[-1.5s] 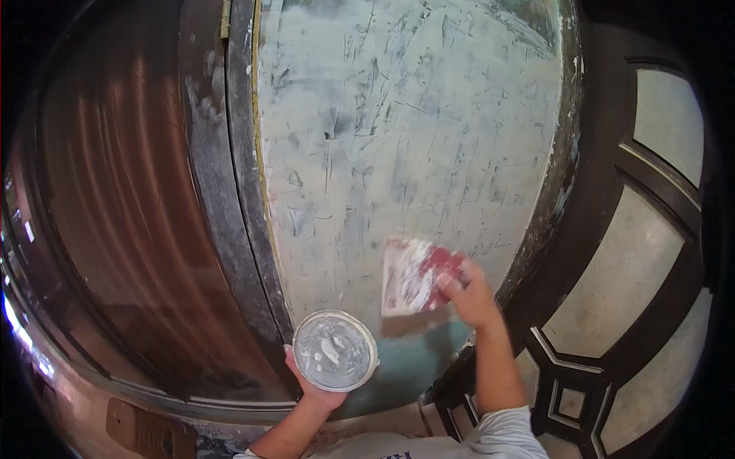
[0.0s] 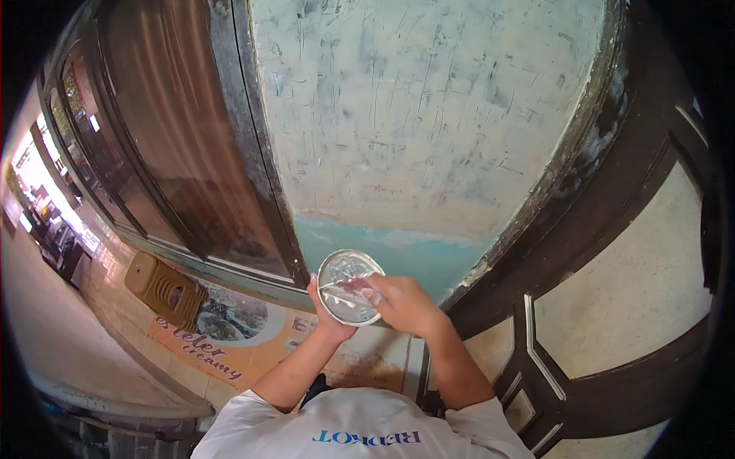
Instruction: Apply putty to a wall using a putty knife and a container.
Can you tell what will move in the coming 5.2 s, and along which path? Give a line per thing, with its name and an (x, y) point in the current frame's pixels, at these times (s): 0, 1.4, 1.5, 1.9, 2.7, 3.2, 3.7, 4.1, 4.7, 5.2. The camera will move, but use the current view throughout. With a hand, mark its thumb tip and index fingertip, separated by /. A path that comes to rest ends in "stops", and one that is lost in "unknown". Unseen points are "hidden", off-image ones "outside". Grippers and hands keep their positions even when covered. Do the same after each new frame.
red putty knife: (350, 286) (325, 176) (324, 177) (324, 177) (300, 168) (301, 191) (259, 197) (275, 227) (364, 259) (345, 263)
round putty container lid: (350, 288) (227, 220) (223, 219) (221, 216) (222, 220) (221, 224) (227, 209) (247, 224) (336, 277) (319, 261)
left hand: (310, 275)/(353, 264) (203, 207)/(230, 202) (200, 205)/(228, 200) (198, 202)/(227, 198) (198, 205)/(226, 202) (198, 209)/(225, 205) (200, 198)/(229, 193) (214, 218)/(252, 208) (295, 264)/(333, 254) (284, 251)/(316, 244)
right hand: (370, 289)/(366, 280) (327, 185)/(332, 181) (324, 185)/(330, 180) (324, 187)/(329, 182) (302, 180)/(308, 178) (303, 198)/(308, 196) (269, 197)/(274, 189) (288, 220)/(290, 211) (383, 265)/(387, 258) (362, 264)/(360, 262)

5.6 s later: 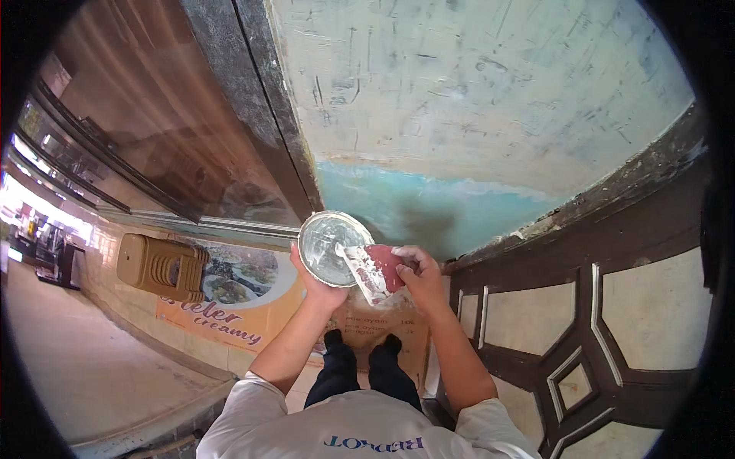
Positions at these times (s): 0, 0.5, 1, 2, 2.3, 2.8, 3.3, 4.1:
red putty knife: (376, 271) (361, 221) (354, 188) (370, 183) (365, 173) (369, 196) (362, 180) (321, 251)
round putty container lid: (335, 249) (286, 227) (273, 259) (301, 269) (309, 274) (320, 288) (306, 301) (264, 288)
left hand: (292, 245)/(331, 226) (246, 222)/(278, 205) (234, 253)/(265, 236) (258, 263)/(293, 244) (266, 270)/(301, 249) (272, 286)/(309, 262) (261, 300)/(297, 277) (213, 289)/(251, 261)
right hand: (399, 267)/(396, 249) (365, 233)/(366, 221) (362, 197)/(362, 192) (377, 192)/(372, 189) (375, 185)/(370, 182) (380, 204)/(372, 203) (370, 196)/(365, 191) (344, 263)/(343, 249)

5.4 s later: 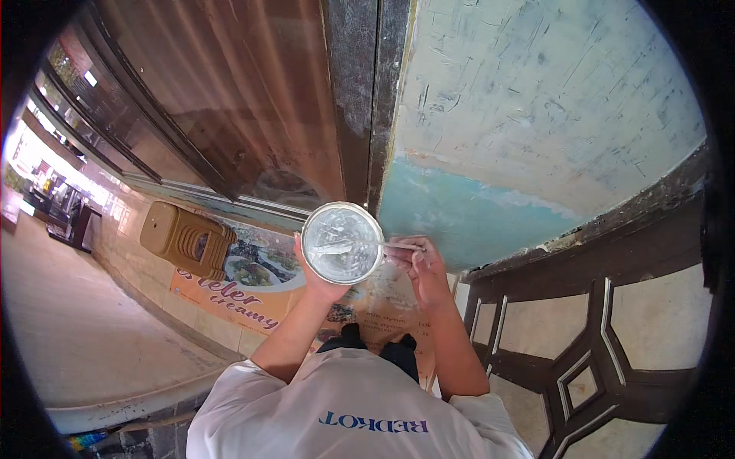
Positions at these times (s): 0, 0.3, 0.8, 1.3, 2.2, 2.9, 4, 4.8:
red putty knife: (390, 247) (383, 247) (378, 244) (359, 241) (378, 221) (413, 239) (427, 189) (374, 243)
round putty container lid: (342, 243) (348, 247) (348, 249) (340, 247) (326, 238) (374, 232) (347, 272) (324, 272)
left hand: (293, 236)/(337, 216) (301, 238)/(345, 220) (306, 240)/(354, 223) (321, 268)/(330, 227) (285, 238)/(324, 218) (330, 229)/(367, 207) (288, 284)/(339, 240) (264, 265)/(327, 231)
right hand: (417, 246)/(404, 234) (400, 252)/(402, 239) (396, 247)/(396, 212) (366, 247)/(377, 213) (392, 234)/(388, 225) (429, 235)/(434, 208) (451, 192)/(467, 165) (393, 237)/(394, 204)

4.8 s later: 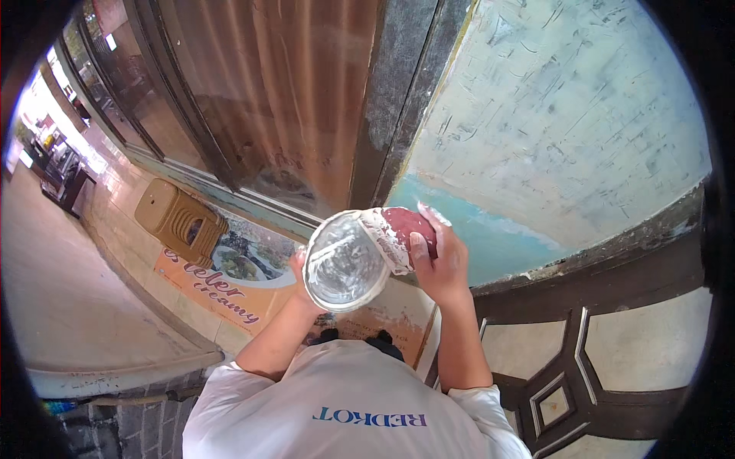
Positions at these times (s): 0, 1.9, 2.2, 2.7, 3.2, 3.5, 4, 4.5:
red putty knife: (400, 238) (405, 225) (414, 218) (386, 226) (365, 228) (383, 223) (421, 194) (429, 189)
round putty container lid: (347, 260) (352, 232) (349, 237) (354, 247) (340, 242) (348, 239) (312, 246) (299, 232)
left hand: (295, 245)/(351, 225) (302, 216)/(351, 201) (301, 233)/(348, 208) (334, 261)/(355, 220) (313, 234)/(342, 210) (316, 252)/(343, 221) (285, 257)/(301, 230) (274, 243)/(288, 217)
right hand: (416, 235)/(420, 208) (417, 236)/(405, 225) (434, 221)/(444, 204) (408, 227)/(416, 213) (373, 262)/(376, 222) (397, 241)/(393, 224) (421, 204)/(411, 207) (430, 196)/(419, 200)

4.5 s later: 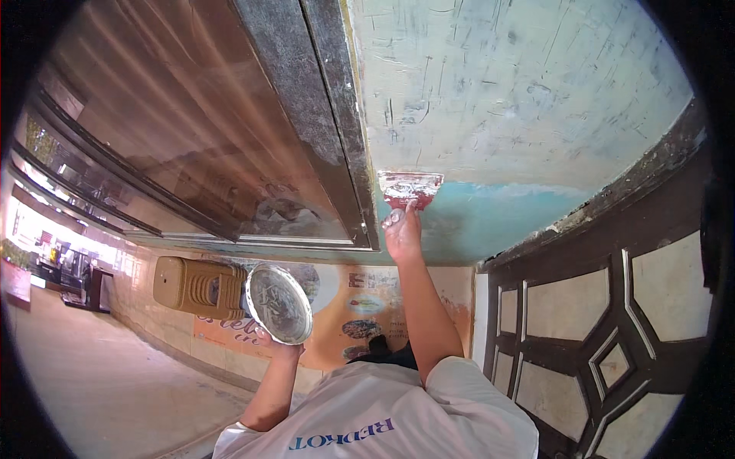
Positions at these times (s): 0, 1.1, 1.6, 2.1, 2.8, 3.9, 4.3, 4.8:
red putty knife: (410, 190) (439, 186) (442, 206) (459, 191) (433, 186) (411, 190) (412, 201) (423, 182)
round putty container lid: (278, 304) hidden (327, 321) (359, 312) (422, 309) (316, 270) (314, 277) (347, 275)
right hand: (414, 199)/(403, 207) (442, 199)/(430, 199) (451, 211)/(438, 211) (463, 204)/(447, 201) (442, 197)/(426, 194) (416, 199)/(399, 195) (417, 204)/(397, 200) (431, 194)/(408, 189)

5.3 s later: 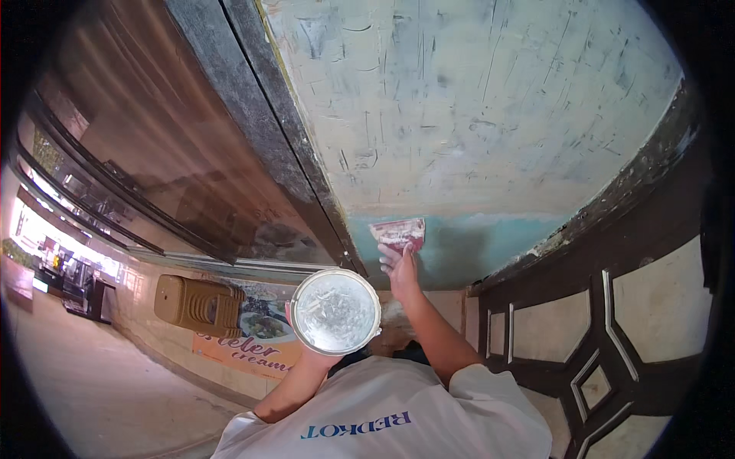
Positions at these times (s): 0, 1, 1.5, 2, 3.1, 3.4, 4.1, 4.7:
red putty knife: (399, 235) (422, 188) (415, 166) (415, 184) (405, 180) (409, 186) (422, 187) (415, 200)
round putty container lid: (335, 311) (374, 292) (330, 273) hidden (310, 274) (312, 271) (327, 274) hidden
left hand: (286, 300)/(336, 278) (324, 274)/(379, 259) (284, 255)/(336, 246) unknown
right hand: (407, 239)/(391, 237) (436, 206)/(417, 209) (424, 190)/(406, 186) (423, 198)/(405, 197) (410, 200)/(392, 196) (416, 202)/(400, 196) (431, 205)/(413, 203) (429, 209)/(412, 209)

